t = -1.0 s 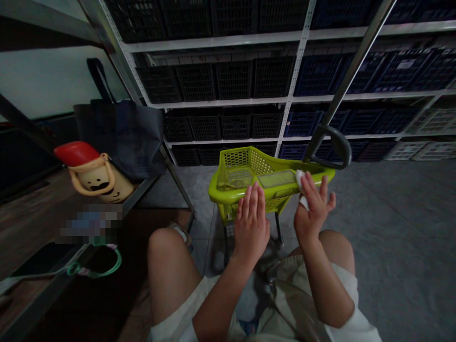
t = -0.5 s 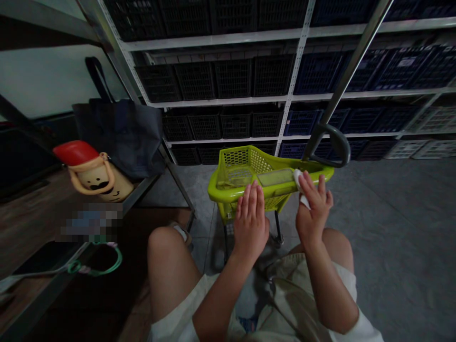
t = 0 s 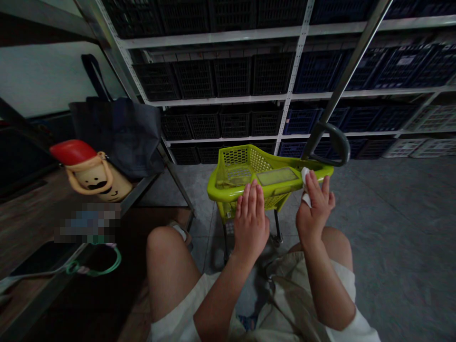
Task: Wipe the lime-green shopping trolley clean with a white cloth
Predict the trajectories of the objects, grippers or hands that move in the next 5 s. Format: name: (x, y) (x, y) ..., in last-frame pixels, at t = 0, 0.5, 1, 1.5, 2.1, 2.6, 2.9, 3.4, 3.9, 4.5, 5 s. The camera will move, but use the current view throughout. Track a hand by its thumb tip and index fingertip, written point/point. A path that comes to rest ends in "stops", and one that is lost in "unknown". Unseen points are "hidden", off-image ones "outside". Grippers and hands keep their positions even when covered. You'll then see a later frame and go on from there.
white cloth: (305, 182) (304, 182) (304, 183) (304, 183) (276, 185) (273, 185) (302, 182) (302, 182) (305, 181) (288, 182) (282, 183)
right hand: (306, 199)/(306, 173) (305, 200)/(305, 174) (304, 201)/(304, 175) (303, 202)/(305, 176) (282, 207)/(276, 180) (281, 208)/(274, 182) (303, 200)/(302, 175) (303, 201)/(304, 175) (306, 200)/(307, 174) (290, 207)/(287, 178) (286, 206)/(282, 179)

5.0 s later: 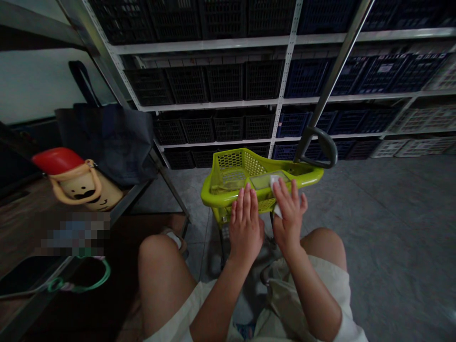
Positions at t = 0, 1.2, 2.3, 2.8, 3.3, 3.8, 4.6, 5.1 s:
white cloth: (275, 186) (262, 190) (275, 185) (271, 187) (276, 184) (274, 186) (257, 188) (258, 189)
right hand: (279, 209)/(275, 182) (271, 214)/(260, 193) (282, 209)/(274, 187) (280, 210)/(270, 189) (284, 207)/(276, 184) (280, 209)/(272, 186) (268, 213)/(256, 191) (269, 213)/(257, 194)

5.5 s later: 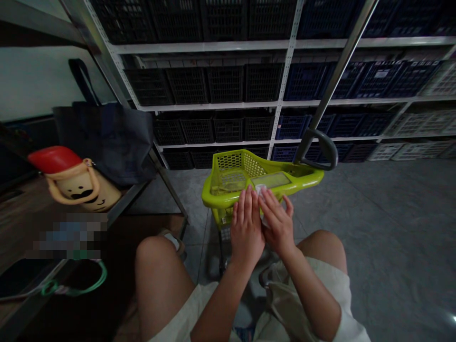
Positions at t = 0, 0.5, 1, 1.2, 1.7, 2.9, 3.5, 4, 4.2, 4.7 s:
white cloth: (261, 192) (261, 191) (265, 190) (301, 186) (279, 188) (304, 184) (301, 185) (300, 184) (289, 187) (297, 186)
right hand: (271, 214)/(264, 194) (271, 216)/(260, 196) (275, 214)/(266, 194) (296, 205)/(300, 182) (280, 210)/(279, 186) (300, 202)/(304, 180) (298, 203)/(300, 181) (300, 202)/(300, 181) (288, 207)/(288, 183) (300, 203)/(298, 182)

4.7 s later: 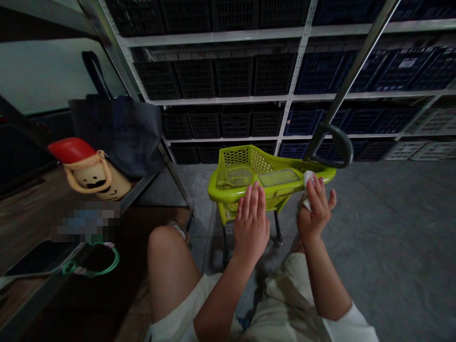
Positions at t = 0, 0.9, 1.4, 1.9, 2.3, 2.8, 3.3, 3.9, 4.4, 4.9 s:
white cloth: (307, 183) (302, 185) (309, 184) (290, 185) (268, 188) (308, 185) (310, 184) (307, 184) (283, 179) (270, 182)
right hand: (309, 202)/(309, 179) (297, 206)/(298, 181) (308, 201)/(311, 179) (297, 207)/(290, 184) (275, 213)/(271, 191) (304, 204)/(308, 180) (309, 203)/(311, 179) (308, 201)/(309, 176) (289, 202)/(282, 177) (278, 207)/(268, 184)

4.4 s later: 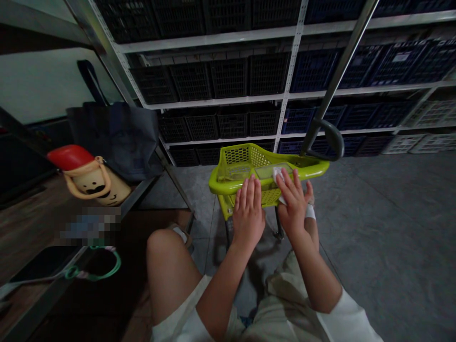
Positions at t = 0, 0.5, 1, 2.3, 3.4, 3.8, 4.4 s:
white cloth: (278, 178) (264, 181) (263, 180) (293, 178) (286, 177) (262, 180) (264, 179)
right hand: (284, 199)/(276, 175) (274, 205)/(263, 183) (271, 208)/(260, 184) (297, 199)/(292, 174) (293, 199)/(283, 175) (275, 209)/(261, 183) (276, 207)/(264, 180)

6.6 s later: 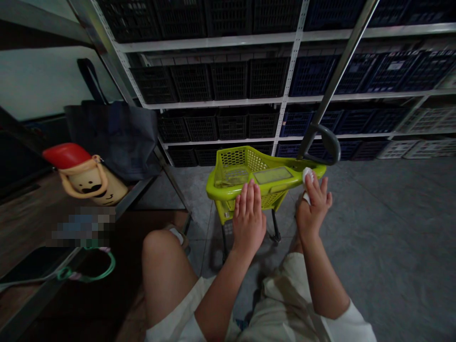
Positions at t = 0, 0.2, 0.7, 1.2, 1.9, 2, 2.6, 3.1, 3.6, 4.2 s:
white cloth: (307, 180) (262, 184) (285, 181) (304, 180) (302, 180) (282, 182) (287, 183) (304, 181) (266, 186) (262, 186)
right hand: (305, 199)/(306, 175) (271, 210)/(264, 185) (284, 205)/(282, 181) (303, 198)/(304, 176) (299, 198)/(301, 173) (282, 204)/(281, 179) (285, 204)/(284, 177) (303, 199)/(302, 174) (276, 208)/(263, 187) (272, 213)/(258, 190)

